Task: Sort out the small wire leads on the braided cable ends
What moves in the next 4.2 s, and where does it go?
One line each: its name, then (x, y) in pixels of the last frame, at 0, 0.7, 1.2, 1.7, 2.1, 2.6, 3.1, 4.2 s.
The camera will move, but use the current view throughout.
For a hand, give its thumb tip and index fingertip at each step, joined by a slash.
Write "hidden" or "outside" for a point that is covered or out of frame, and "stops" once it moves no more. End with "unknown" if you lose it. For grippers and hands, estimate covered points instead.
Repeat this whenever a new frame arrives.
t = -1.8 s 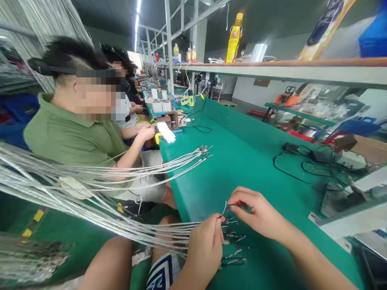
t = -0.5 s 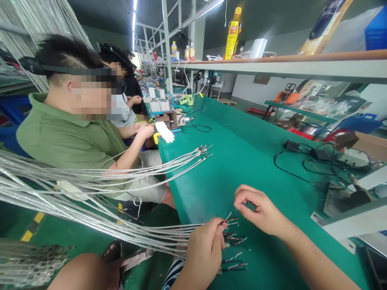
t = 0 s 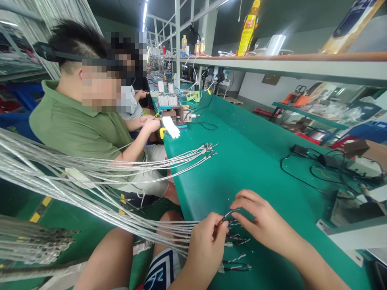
right hand: (236, 214)/(232, 213) (235, 208)/(239, 219) (238, 202)/(242, 213) (238, 202)/(242, 217) (223, 214)/(230, 231) (224, 212)/(234, 232) (225, 210)/(231, 236) (230, 202)/(236, 224)

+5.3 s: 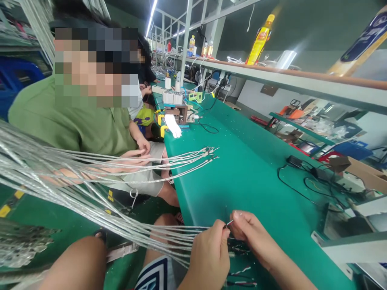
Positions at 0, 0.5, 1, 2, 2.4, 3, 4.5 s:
silver braided cable with wire leads: (226, 226) (229, 229) (231, 229) (232, 233) (232, 235) (235, 240) (232, 238)
left hand: (224, 231)/(225, 242) (225, 232)/(225, 245) (229, 233)/(231, 244) (228, 234)/(232, 243) (228, 235)/(232, 244) (229, 239)/(231, 252) (229, 236)/(231, 248)
right hand: (234, 213)/(242, 233) (272, 193)/(271, 216) (249, 216)/(241, 217) (249, 221)/(243, 223) (243, 223)/(240, 225) (241, 240)/(242, 232) (266, 227)/(274, 228)

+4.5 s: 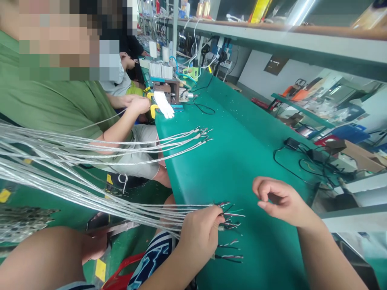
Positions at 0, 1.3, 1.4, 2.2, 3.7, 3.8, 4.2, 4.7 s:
silver braided cable with wire leads: (223, 214) (218, 207) (219, 208) (219, 209) (189, 190) (181, 187) (182, 154) (197, 126)
left hand: (219, 213)/(220, 223) (215, 211)/(217, 220) (215, 210)/(216, 220) (215, 210)/(217, 219) (188, 191)/(201, 199) (180, 188)/(195, 195) (179, 164)/(187, 151) (196, 129)/(198, 127)
right hand: (257, 205)/(265, 205) (251, 176)/(256, 195) (271, 169)/(272, 189) (230, 200)/(233, 206) unknown

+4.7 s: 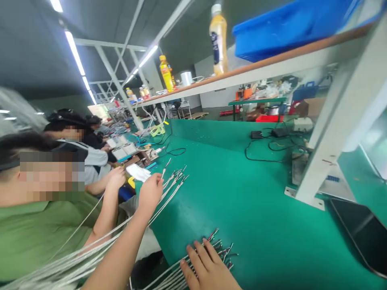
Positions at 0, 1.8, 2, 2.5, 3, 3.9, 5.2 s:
silver braided cable with wire leads: hidden (187, 239) (190, 248) (195, 243) (197, 238) stops
left hand: (162, 180)/(164, 177) (180, 262)/(189, 262) (184, 269)/(192, 280) (193, 245)/(197, 245) (196, 238)/(201, 247) (199, 241)/(201, 245) (198, 242)/(200, 243)

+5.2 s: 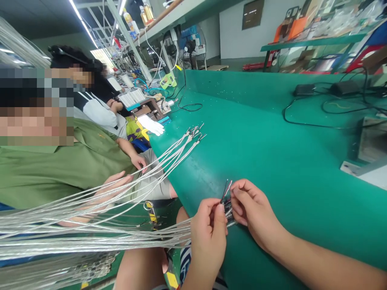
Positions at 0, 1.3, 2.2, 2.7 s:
left hand: (221, 207)/(222, 207) (218, 208)/(225, 209) (211, 205)/(218, 210) (213, 205)/(220, 210)
right hand: (233, 186)/(235, 194) (226, 199)/(230, 198) (266, 152)/(279, 147) (227, 198)/(224, 202)

